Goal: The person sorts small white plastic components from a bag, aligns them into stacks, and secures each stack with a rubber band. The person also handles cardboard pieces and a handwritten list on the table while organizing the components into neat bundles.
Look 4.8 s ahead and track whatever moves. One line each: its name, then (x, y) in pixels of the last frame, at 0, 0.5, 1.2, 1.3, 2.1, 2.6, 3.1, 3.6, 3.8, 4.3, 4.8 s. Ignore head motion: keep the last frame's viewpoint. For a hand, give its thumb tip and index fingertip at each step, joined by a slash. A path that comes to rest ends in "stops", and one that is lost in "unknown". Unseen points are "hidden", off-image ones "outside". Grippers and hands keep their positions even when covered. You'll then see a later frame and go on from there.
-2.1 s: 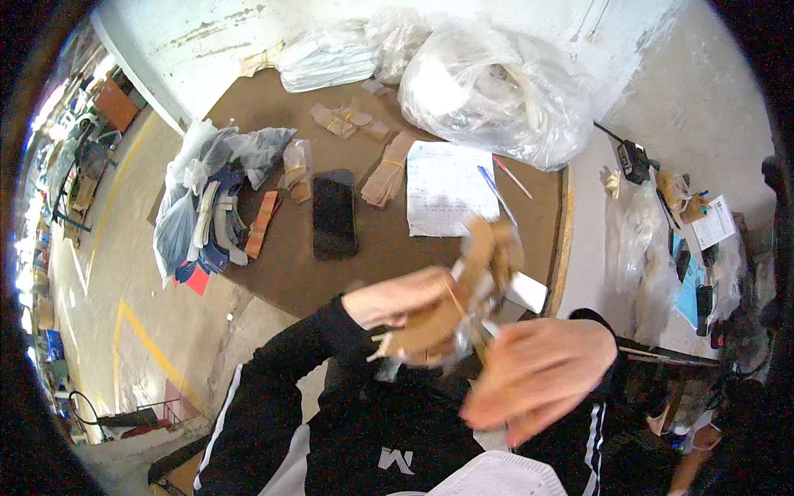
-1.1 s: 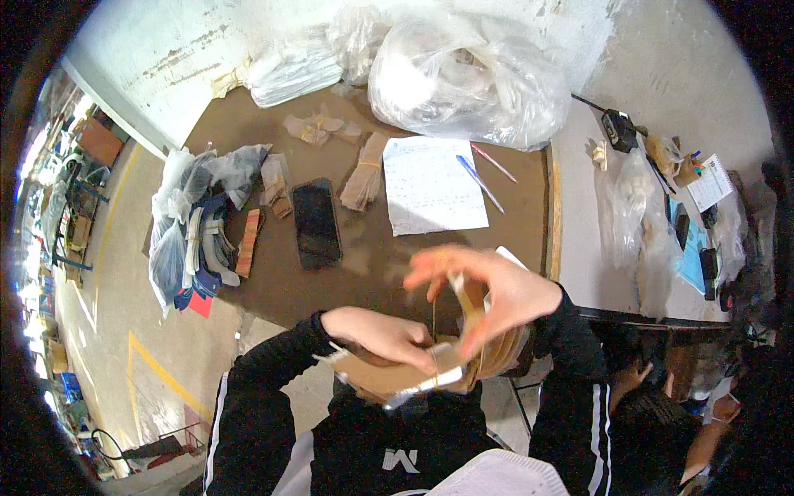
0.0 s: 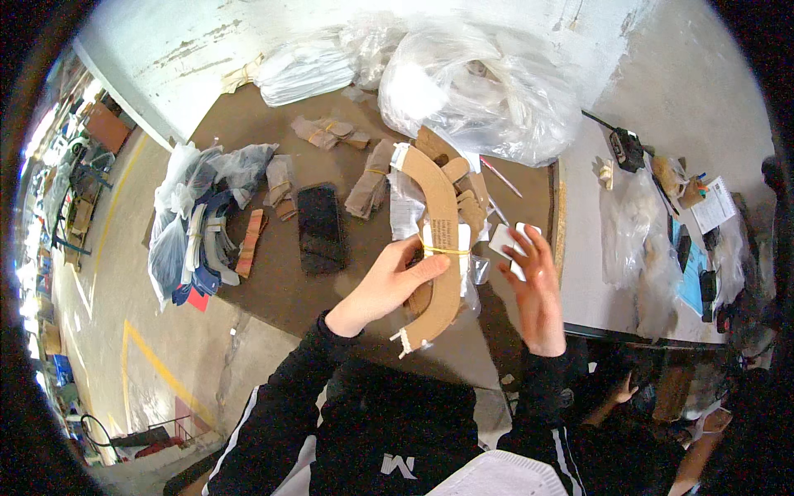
bundle of curved brown cardboard pieces: (438, 246) (514, 247) (449, 285) (444, 287) (410, 288) (416, 282) (416, 282) (416, 282) (416, 282) (514, 250) (594, 213)
yellow rubber band: (444, 252) (515, 250) (479, 294) (473, 300) (433, 299) (422, 281) (422, 281) (422, 281) (422, 281) (535, 257) (600, 214)
left hand: (447, 260)/(451, 248) (497, 313)/(505, 252) (467, 290)/(455, 262) (460, 294)/(450, 268) (441, 341)/(420, 302) (410, 332)/(405, 315) (398, 327)/(398, 321) (402, 332)/(402, 329) (395, 330)/(398, 327) (397, 330)/(402, 327) (417, 261)/(411, 232)
right hand: (537, 268)/(526, 224) (528, 268)/(508, 239) (471, 302)/(465, 263) (465, 305)/(459, 267) (432, 306)/(433, 262) (500, 211)/(506, 199) (478, 220)/(495, 208) (467, 227)/(487, 201) (436, 284)/(445, 235) (526, 276)/(554, 227) (605, 227)/(621, 218)

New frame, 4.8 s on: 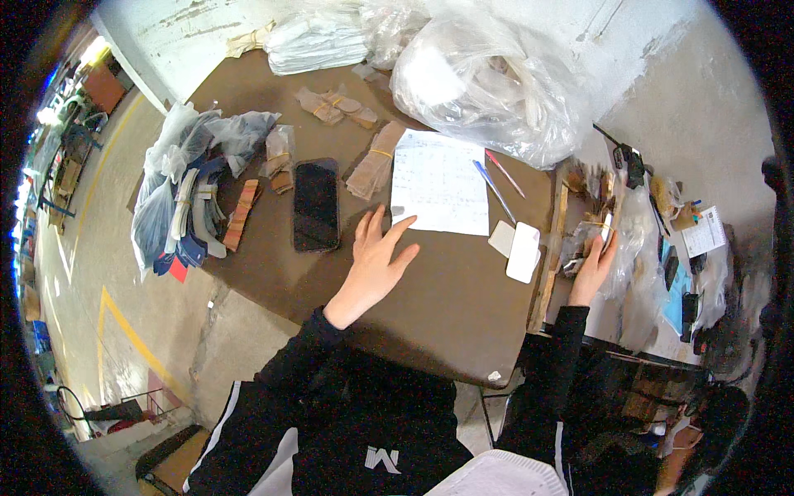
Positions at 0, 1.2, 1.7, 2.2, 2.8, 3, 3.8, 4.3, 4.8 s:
handwritten paper list: (439, 184) (344, 232) (413, 294) (416, 266) (425, 262) (431, 261) (405, 245) (393, 232) (374, 225)
bundle of grey and navy curved pieces: (200, 213) (200, 213) (200, 213) (200, 213) (200, 213) (200, 213) (210, 196) (220, 201) (232, 204)
left hand: (414, 249)/(410, 219) (388, 288)/(390, 277) (385, 275)/(406, 260) (397, 265)/(386, 225) (402, 272)/(411, 231) (394, 281)/(397, 250) (215, 207)/(186, 191) (221, 217)/(193, 200) (246, 219)/(204, 187)
right hand: (601, 238)/(616, 231) (437, 277)/(428, 252) (452, 291)/(450, 238) (440, 293)/(444, 277) (470, 274)/(450, 242) (464, 282)/(479, 228) (432, 261)/(434, 218) (425, 259)/(428, 211) (405, 254)/(408, 201)

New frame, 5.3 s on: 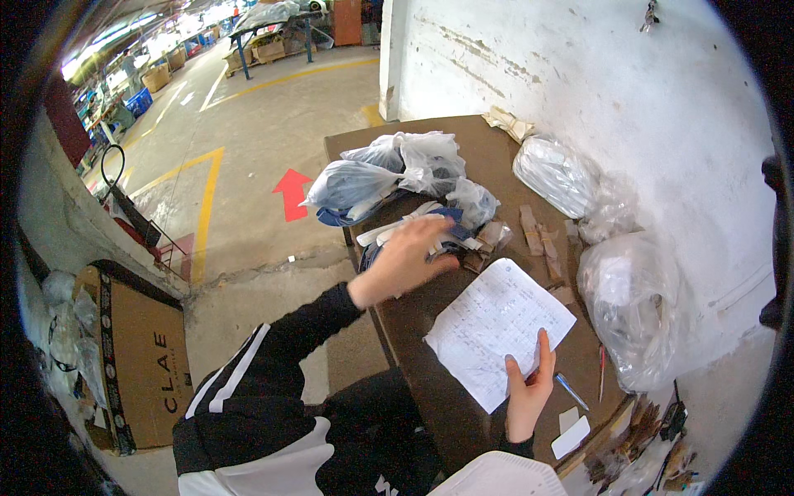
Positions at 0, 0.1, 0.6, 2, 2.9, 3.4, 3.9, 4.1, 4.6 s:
handwritten paper list: (499, 332) (503, 338) (479, 315) hidden hidden hidden hidden hidden hidden
bundle of grey and navy curved pieces: (416, 238) (422, 237) (400, 220) (433, 255) stops
left hand: (453, 264)/(450, 224) (440, 248)/(425, 206) (402, 219)/(406, 202) (468, 305)/(493, 287) (461, 324)/(485, 310) (461, 335)/(483, 321) (479, 362)/(496, 348) (479, 367)/(498, 352) (467, 361)/(485, 348)
right hand: (510, 365)/(545, 332) (512, 366)/(546, 336) (488, 338)/(520, 308) outside (637, 488)/(643, 484) (637, 456)/(656, 456) (641, 483)/(654, 478) (635, 463)/(656, 463) (645, 476)/(673, 475)

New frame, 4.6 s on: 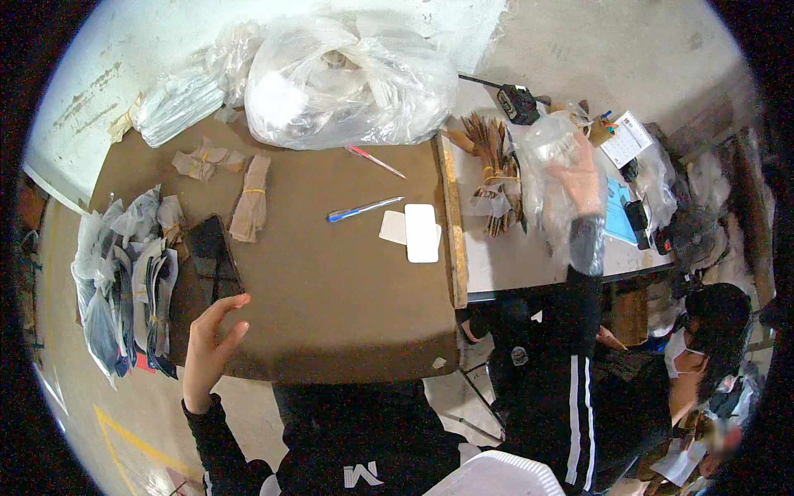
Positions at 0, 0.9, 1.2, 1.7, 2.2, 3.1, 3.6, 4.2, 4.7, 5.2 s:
clear plastic bag: (558, 180) (291, 297) (238, 337) (255, 338) (217, 333) (144, 355) (74, 276) (151, 232) (160, 222) (157, 222)
banded bundle of white components: hidden (403, 304) (428, 196) (403, 177) stops
banded bundle of long tan strips: (251, 198) (251, 198) (251, 198) (261, 197) (237, 181) (161, 126) (219, 121) hidden hidden hidden
bundle of short tan pieces: (207, 160) (207, 160) (207, 160) (207, 160) (208, 151) (215, 181) (244, 153) hidden hidden hidden
small plastic-wrapped brown bundle: (171, 221) (171, 221) (171, 221) (171, 221) (171, 221) (181, 237) hidden hidden hidden hidden
bundle of grey and navy curved pieces: (155, 298) (155, 298) (155, 298) (155, 298) (155, 298) (155, 298) (155, 298) (155, 298) (182, 300) (212, 317)
left hand: (255, 321)/(253, 294) (200, 285)/(198, 267) (219, 352)/(193, 340) (269, 463)/(282, 433) (298, 417)/(292, 384) (203, 346)/(164, 274) (104, 128)/outside (167, 289)/(136, 251) (174, 301)/(160, 297) (226, 356)/(202, 322)
right hand: (563, 168)/(593, 140) (434, 329)/(385, 264) (444, 213)/(435, 155) (284, 192)/(256, 190) (214, 172)/(225, 131) (205, 184)/(207, 155) (228, 147)/(234, 99) (272, 192)/(248, 129) (253, 143)/(255, 123) (270, 138)/(238, 91)

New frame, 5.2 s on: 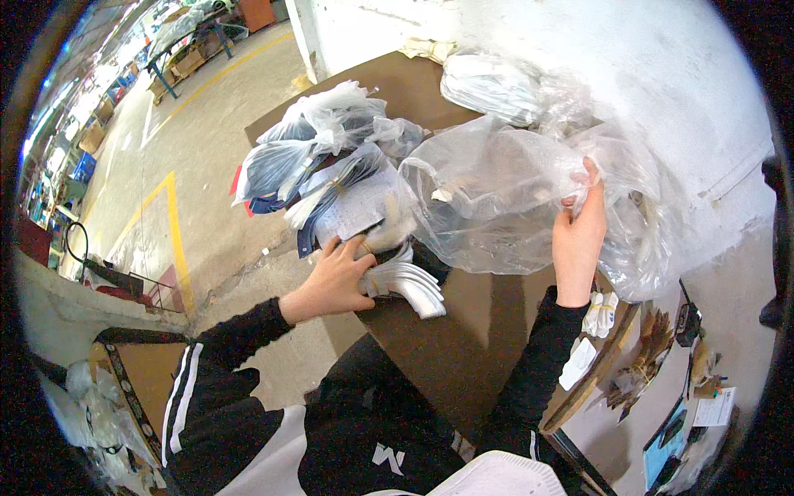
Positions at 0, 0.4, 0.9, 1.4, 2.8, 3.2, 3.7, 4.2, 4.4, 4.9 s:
clear plastic bag: (490, 198) (499, 183) (560, 159) (527, 183) (486, 176) (490, 172) (516, 185) (496, 181) (501, 181) (505, 184)
bundle of grey and navy curved pieces: (391, 267) (423, 265) (506, 124) (469, 171) (469, 171) (469, 171) hidden hidden hidden hidden
thin bundle of grey curved pieces: (335, 184) (335, 184) (335, 184) (335, 184) (348, 181) (429, 204) (493, 176) hidden hidden hidden
knotted plastic bags of blue pieces: (304, 140) (304, 140) (304, 140) (304, 140) (304, 140) (304, 140) (304, 140) (314, 134) (322, 132) (328, 75)
left hand: (365, 299)/(373, 257) (394, 279)/(442, 250) (488, 79)/(504, 97) (478, 92)/(476, 83) (338, 207)/(333, 182) (421, 210)/(454, 193) (463, 149)/(478, 136) (325, 163)/(317, 120) (316, 129)/(322, 115) (299, 22)/(314, 24)
right hand: (572, 213)/(584, 161) (576, 222)/(574, 168) (605, 218)/(628, 178) (585, 228)/(574, 198) (562, 225)/(600, 160) (556, 222)/(589, 146) (574, 211)/(636, 160) (565, 207)/(627, 157) (564, 208)/(625, 157) (560, 211)/(601, 151)

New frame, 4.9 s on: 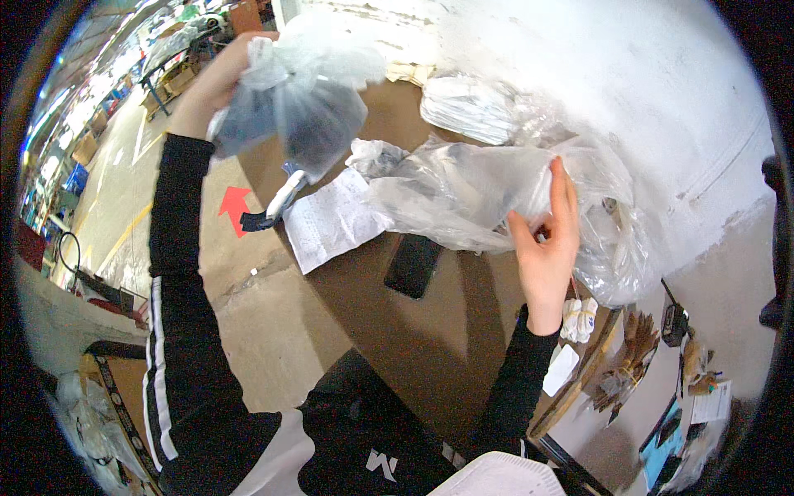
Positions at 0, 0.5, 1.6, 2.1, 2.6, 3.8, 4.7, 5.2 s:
clear plastic bag: (462, 195) (484, 163) (495, 226) (469, 178) (519, 224) (503, 178) (499, 167) (492, 171)
knotted plastic bags of blue pieces: (295, 99) (430, 286) (420, 238) (426, 288) (461, 176) (478, 165) (496, 162) (518, 166)
left hand: (270, 48)/(284, 50) (423, 215)/(457, 198) (392, 181)/(424, 159) (417, 231)/(452, 209) (407, 84)/(431, 92) (466, 106)/(478, 103) (437, 77)/(431, 69) (520, 83)/(511, 102)
right hand: (518, 217)/(553, 155) (515, 241)/(523, 174) (519, 218)/(528, 211) (514, 202)/(516, 196) (536, 221)/(538, 209) (566, 190)/(558, 183) (601, 201)/(598, 192) (598, 199)/(599, 174)

